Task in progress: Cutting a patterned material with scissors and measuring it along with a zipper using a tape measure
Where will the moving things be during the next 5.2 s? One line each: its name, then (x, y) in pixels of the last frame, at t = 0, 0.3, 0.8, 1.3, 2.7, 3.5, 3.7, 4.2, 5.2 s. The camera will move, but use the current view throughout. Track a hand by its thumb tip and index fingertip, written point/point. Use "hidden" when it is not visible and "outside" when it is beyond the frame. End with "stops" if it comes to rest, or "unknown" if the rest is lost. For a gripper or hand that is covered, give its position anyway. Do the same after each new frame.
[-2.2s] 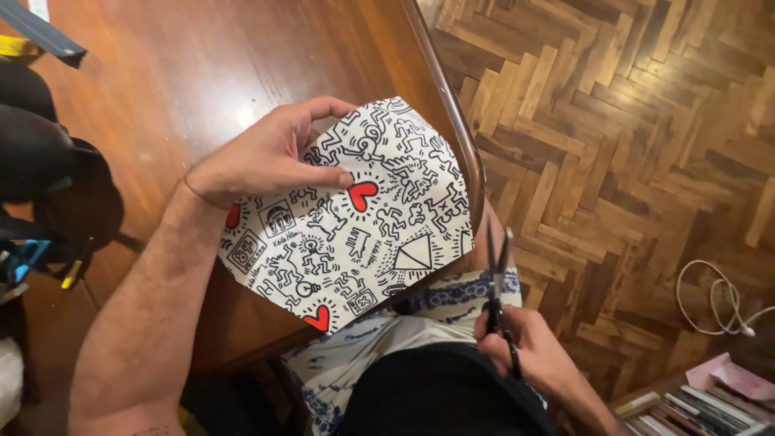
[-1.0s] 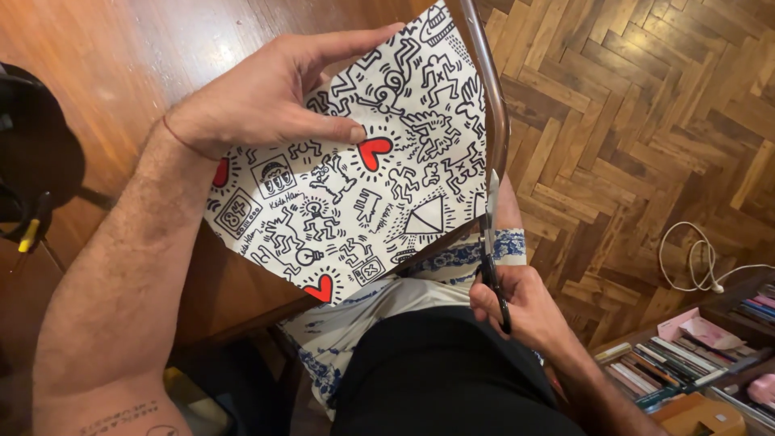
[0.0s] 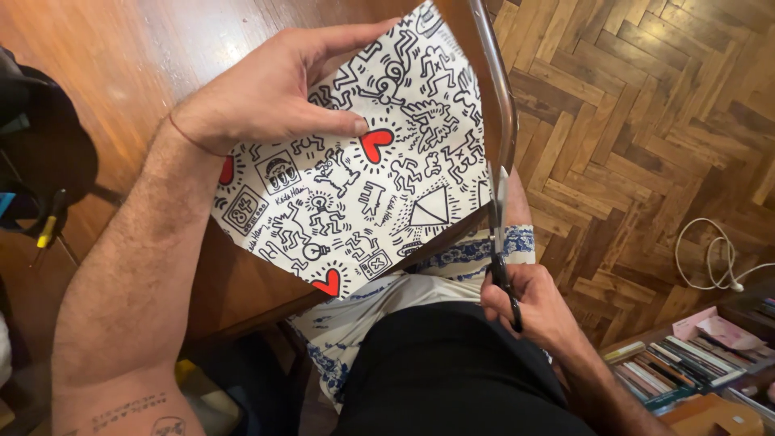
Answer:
black-handled scissors: (499, 252) (508, 254) (535, 249) (550, 228) outside outside outside stops
doodle-print fabric panel with red hearts: (360, 172) (359, 171) (359, 179) (378, 157) (364, 179) (372, 171) (372, 171) (370, 169) (363, 162)
left hand: (364, 137)/(396, 21) (372, 133)/(391, 26) (365, 146)/(368, 39) (379, 139)/(353, 27) (384, 327)/(325, 259) (228, 215)/(122, 165) (209, 198)/(103, 141) (208, 179)/(132, 129) (262, 223)/(150, 165)
right hand: (483, 294)/(490, 314) (486, 289)/(495, 310) (519, 282)/(512, 298) (546, 261)/(528, 282) outside outside (345, 58)/(330, 34) (427, 153)/(408, 76) (420, 151)/(405, 68)

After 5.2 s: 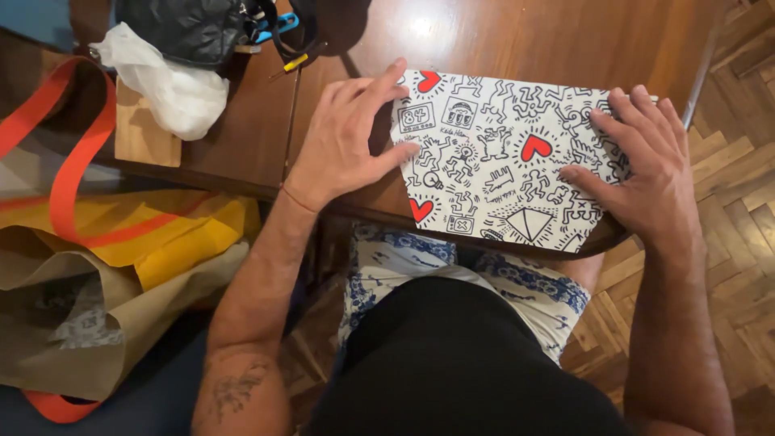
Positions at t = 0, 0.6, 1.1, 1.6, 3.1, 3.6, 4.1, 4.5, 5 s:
doodle-print fabric panel with red hearts: (515, 157) (503, 155) (504, 138) (478, 133) hidden hidden (664, 152) (547, 136) (521, 140)
doodle-print fabric panel with red hearts: hidden hidden hidden hidden (459, 178) (407, 147) (499, 139) (430, 99) (408, 97)
left hand: (421, 151)/(399, 65) (441, 240)/(455, 173) (445, 256)/(438, 168) (484, 148)/(480, 44) (407, 250)/(348, 186) (493, 227)/(510, 194) (579, 284)/(564, 240) (441, 204)/(389, 126) (436, 138)/(366, 74)
right hand: (564, 175)/(596, 110) (559, 171)/(589, 108) (556, 175)/(593, 111) (457, 277)/(494, 207) unknown

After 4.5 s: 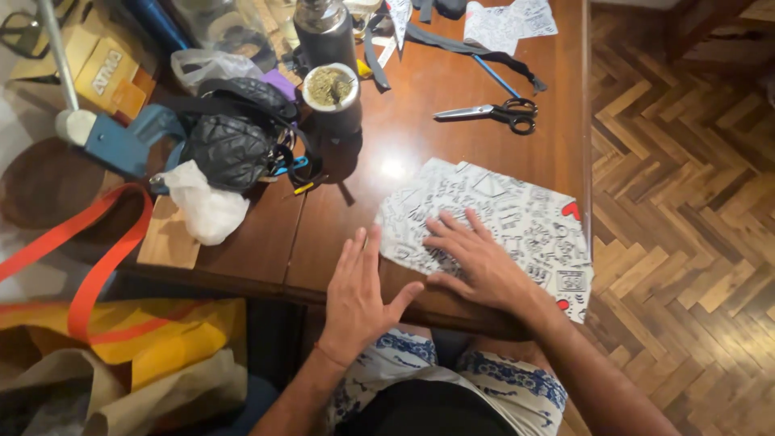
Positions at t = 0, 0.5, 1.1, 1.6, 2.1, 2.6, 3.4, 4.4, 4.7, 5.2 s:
doodle-print fabric panel with red hearts: (496, 236) (479, 239) (512, 304) (508, 304) (484, 261) (454, 231) (455, 232) (457, 234) (456, 235) (469, 229)
doodle-print fabric panel with red hearts: (409, 208) (393, 207) (467, 231) hidden hidden hidden hidden hidden hidden hidden
left hand: (423, 288)/(379, 228) (414, 238)/(361, 193) (468, 277)/(446, 241) (448, 271)/(451, 254) (411, 259)/(409, 226) (379, 231)/(375, 198) (378, 227)/(373, 203) (369, 238)/(364, 221) (369, 240)/(362, 221) (396, 244)/(377, 216)
right hand: (426, 280)/(418, 244) (484, 248)/(497, 217) (559, 352)/(549, 344) (558, 345)/(561, 332) (536, 289)/(550, 268) (517, 251)/(526, 217) (525, 290)/(544, 265) (529, 293)/(544, 267) (530, 292)/(544, 267) (626, 293)/(627, 273)

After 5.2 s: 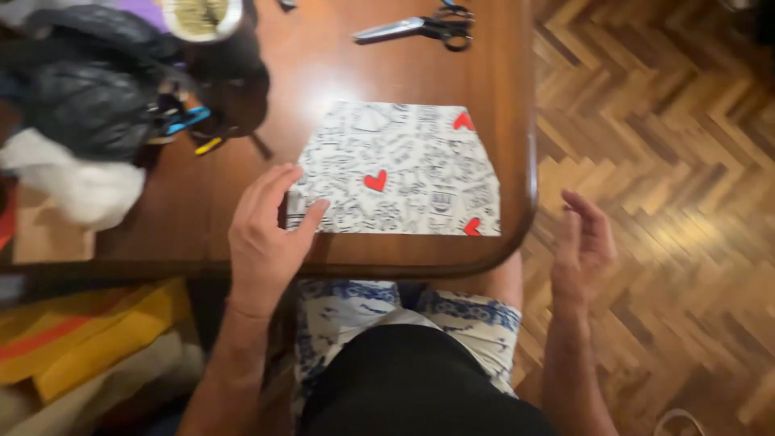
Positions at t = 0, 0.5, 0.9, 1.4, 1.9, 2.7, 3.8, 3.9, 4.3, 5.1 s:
left hand: (324, 198)/(295, 169) (348, 198)/(316, 149) (346, 195)/(317, 148) (340, 191)/(315, 149) (360, 241)/(336, 209) (461, 294)/(460, 206) (425, 234)/(438, 199) (426, 236)/(440, 201) (421, 218)/(438, 203) (449, 313)/(436, 219)
right hand: (571, 214)/(571, 194) (486, 239)/(505, 212) (486, 235)/(493, 222) (488, 236)/(493, 227) (565, 230)/(563, 212) (571, 249)/(576, 234) (459, 260)/(474, 227) (459, 260)/(474, 225) (458, 260)/(472, 225) (449, 257)/(452, 230)

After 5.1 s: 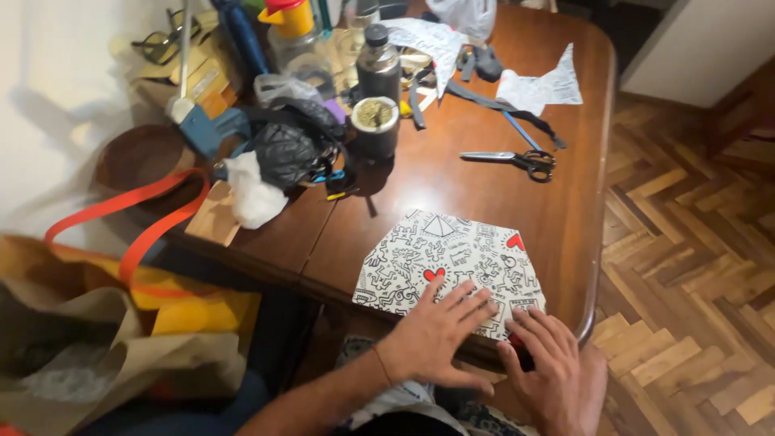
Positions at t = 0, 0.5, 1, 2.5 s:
long black zipper: (505, 108) (510, 112) (537, 94) (433, 263)
left hand: (492, 385)/(498, 301) (522, 129)/(532, 126) (612, 79)/(607, 89) (293, 257)/(320, 230)
right hand: (502, 340)/(510, 316) (495, 316)/(520, 290) (519, 321)/(535, 289) (563, 273)/(568, 264)

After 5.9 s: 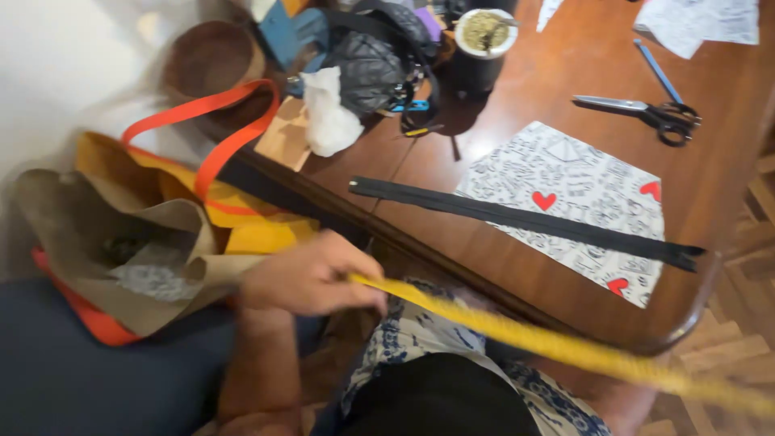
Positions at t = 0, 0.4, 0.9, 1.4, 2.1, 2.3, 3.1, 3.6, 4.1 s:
yellow tape measure: (545, 342) (488, 322) (434, 303) (371, 221) (404, 191) (402, 190) (390, 191) stops
left hand: (385, 290)/(389, 303) (500, 385)/(487, 382) (397, 287)/(418, 285) (365, 235)/(370, 225) (369, 214)/(351, 192) (373, 219)/(353, 191) stops

